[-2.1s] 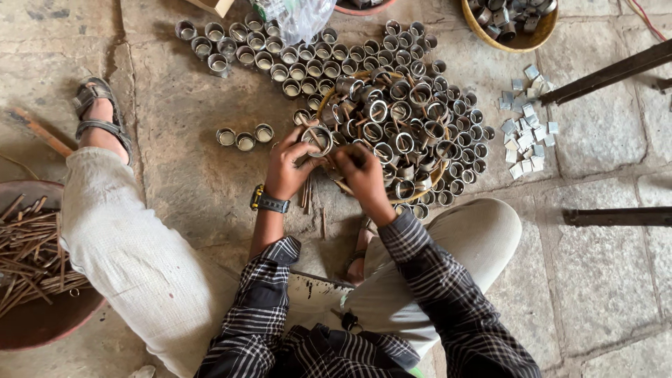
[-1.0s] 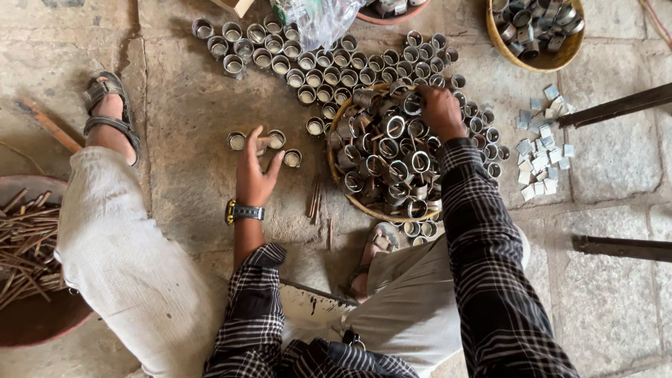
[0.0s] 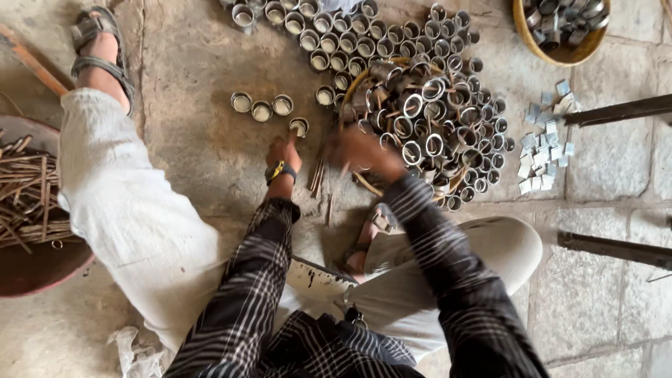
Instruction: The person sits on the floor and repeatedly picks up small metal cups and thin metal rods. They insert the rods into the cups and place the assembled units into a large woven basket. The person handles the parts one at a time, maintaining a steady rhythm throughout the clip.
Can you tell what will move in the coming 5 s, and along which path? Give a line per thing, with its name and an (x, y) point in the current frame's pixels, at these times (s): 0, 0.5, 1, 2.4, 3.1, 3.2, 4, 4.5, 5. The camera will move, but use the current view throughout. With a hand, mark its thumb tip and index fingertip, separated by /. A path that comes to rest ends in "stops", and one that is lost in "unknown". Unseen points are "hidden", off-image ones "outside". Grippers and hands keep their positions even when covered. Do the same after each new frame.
small metal cup: (298, 127) (296, 143) (291, 117) (320, 110) (324, 111) (333, 118) (362, 137) (372, 106) (382, 111)
thin copper-coloured rod: hidden hidden (314, 170) (350, 154) (354, 156) (359, 161) (367, 135) (376, 106) (387, 111)
left hand: (293, 155)/(293, 131) (306, 146)/(290, 145) (288, 119)/(289, 116) (324, 129)/(315, 117) (330, 133)/(322, 122) (338, 139)/(332, 125) (359, 159)/(361, 147) (367, 120)/(367, 114) (377, 130)/(383, 116)
right hand: (335, 157)/(332, 156) (310, 185)/(325, 184) (317, 181)/(323, 186) (375, 193)/(374, 181) (378, 192)/(377, 180) (380, 190)/(379, 178) (384, 175)/(386, 162) (572, 150)/(569, 147) (548, 147)/(547, 142)

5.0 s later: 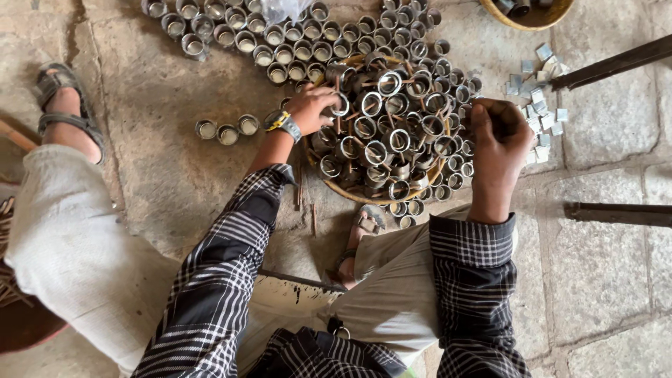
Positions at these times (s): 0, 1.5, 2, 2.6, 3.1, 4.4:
small metal cup: (228, 134) (236, 163) (238, 141) (262, 145) (248, 145) (279, 157)
thin copper-coloured rod: hidden hidden (292, 215) (309, 171) (290, 179) (307, 183)
left hand: (332, 124)/(334, 109) (245, 156)/(238, 158) (239, 140)/(232, 128) (246, 142)/(261, 134) (254, 159)/(254, 150) (282, 171)/(279, 158)
right hand: (478, 109)/(476, 104) (294, 195)/(304, 190) (279, 203)/(283, 207) (323, 200)/(320, 195) (322, 208)/(313, 196) (330, 200)/(329, 192)

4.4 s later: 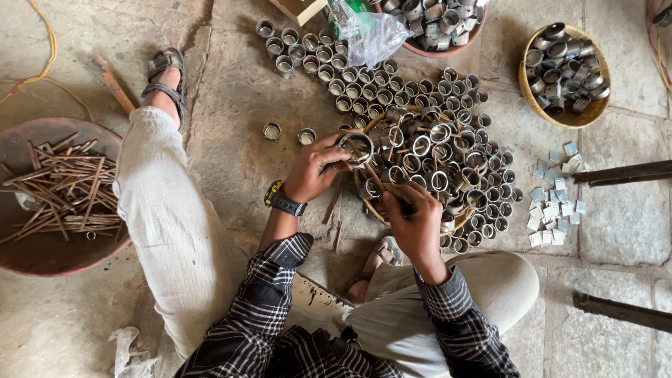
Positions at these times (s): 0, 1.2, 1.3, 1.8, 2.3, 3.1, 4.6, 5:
small metal cup: (356, 148) (360, 149) (359, 152) (375, 153) (452, 141) hidden hidden hidden
thin copper-coloured rod: (373, 174) (368, 158) (364, 158) (370, 145) hidden hidden hidden hidden
small metal cup: (272, 130) (272, 130) (272, 130) (272, 130) (272, 130) (272, 132) (336, 142) (340, 147)
thin copper-coloured rod: hidden hidden hidden hidden (347, 198) (337, 194) (361, 188) (365, 190)
left hand: (348, 165)/(353, 151) (354, 165)/(357, 156) (354, 166)/(359, 159) (364, 168)/(374, 160) (369, 142)/(364, 101) (274, 148)/(270, 136) (335, 157)/(335, 147) (343, 162)/(341, 151)
right hand: (388, 193)/(388, 187) (387, 183)/(388, 175) (382, 181)/(387, 173) (389, 170)/(391, 158) (458, 139)/(463, 128) (316, 220)/(320, 218) (364, 215)/(360, 203) (369, 208)/(366, 196)

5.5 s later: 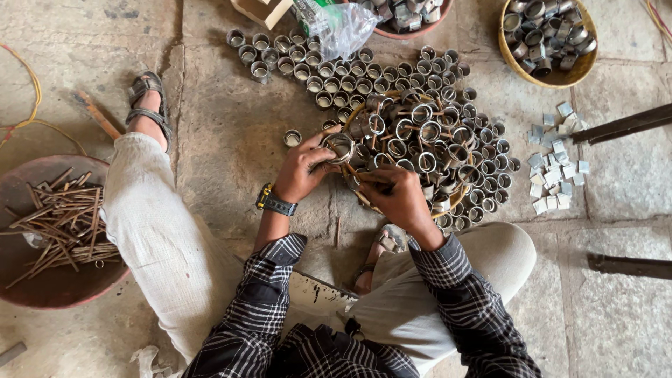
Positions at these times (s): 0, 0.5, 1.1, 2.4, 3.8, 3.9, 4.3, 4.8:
small metal cup: (337, 148) (337, 148) (354, 151) hidden hidden hidden hidden hidden
thin copper-coloured rod: (351, 170) (351, 162) (352, 145) hidden hidden hidden hidden hidden
small metal cup: (293, 138) (293, 138) (293, 138) (293, 138) (289, 153) (290, 150) (307, 147) (318, 143)
thin copper-coloured rod: (337, 232) (337, 232) (337, 232) (337, 232) (337, 232) (341, 227) (335, 216) (344, 157)
left hand: (336, 166)/(336, 151) (336, 166)/(338, 153) (350, 172)/(350, 161) (300, 158)/(284, 141) (292, 156)/(284, 152) (292, 154)/(284, 151) (301, 151)/(299, 149) (303, 144)/(309, 140)
right hand: (361, 188)/(361, 175) (363, 186)/(360, 174) (365, 170)/(368, 164) (356, 183)/(357, 182) (338, 203)/(347, 212) (335, 215)/(350, 220) (330, 211)/(333, 213) (359, 160)/(357, 158)

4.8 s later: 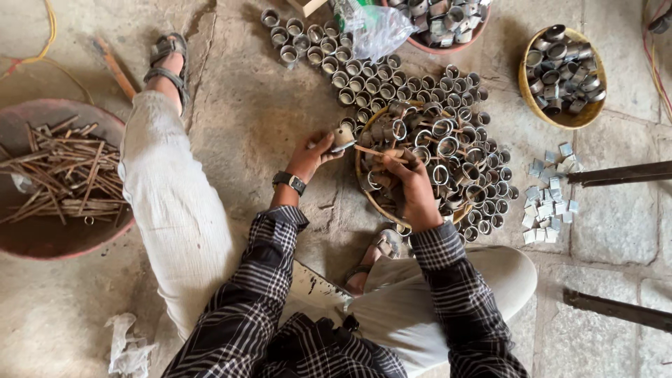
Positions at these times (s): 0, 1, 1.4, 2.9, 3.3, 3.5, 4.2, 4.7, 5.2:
small metal cup: (342, 138) (349, 126) (378, 143) (375, 149) (411, 135) (450, 116) (414, 123) hidden hidden
left hand: (328, 134)/(334, 132) (349, 139)/(346, 126) (366, 158)/(371, 146) (359, 165)/(369, 156) (379, 162)/(372, 118) (358, 138)/(341, 95) (342, 137)/(333, 102) (322, 143)/(314, 130) (314, 97)/(295, 76)
right hand: (388, 159)/(387, 157) (380, 167)/(385, 172) (387, 164)/(388, 162) (390, 162)/(387, 157) (419, 142)/(416, 137) (444, 115)/(445, 108) (425, 127)/(413, 110) (489, 114)/(486, 105) (498, 183)/(499, 174)

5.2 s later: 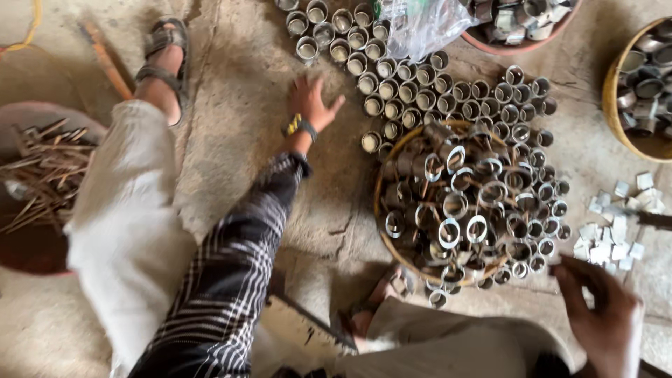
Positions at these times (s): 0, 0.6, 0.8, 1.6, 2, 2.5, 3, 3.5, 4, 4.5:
bunch of small metal cups: (314, 29) (312, 36) (307, 28) (311, 152) (319, 207) (312, 221) (312, 221) (312, 221) (312, 221) hidden
small metal cup: (299, 8) (299, 8) (299, 8) (299, 8) (299, 8) (294, 1) (292, 99) (295, 178) (293, 191) hidden
bunch of small metal cups: (358, 42) (358, 42) (358, 42) (358, 42) (358, 42) (360, 38) (330, 118) (341, 187) (336, 197) (347, 188)
left hand: (341, 99)/(321, 71) (333, 58)/(317, 17) (326, 58)/(313, 25) (320, 164)/(318, 139) (332, 220)/(325, 182) (288, 29)/(313, 11) (299, 109)/(299, 93) (310, 185)/(305, 165) (267, 193)/(243, 164) (119, 227)/(108, 223)
right hand: (562, 273)/(566, 259) (529, 279)/(536, 262) (529, 285)/(536, 265) (477, 277)/(470, 253) (348, 111)/(353, 97) (337, 73)/(344, 35) (322, 130)/(314, 121) (329, 202)/(329, 180) (330, 210)/(333, 187) (336, 208)/(344, 189)

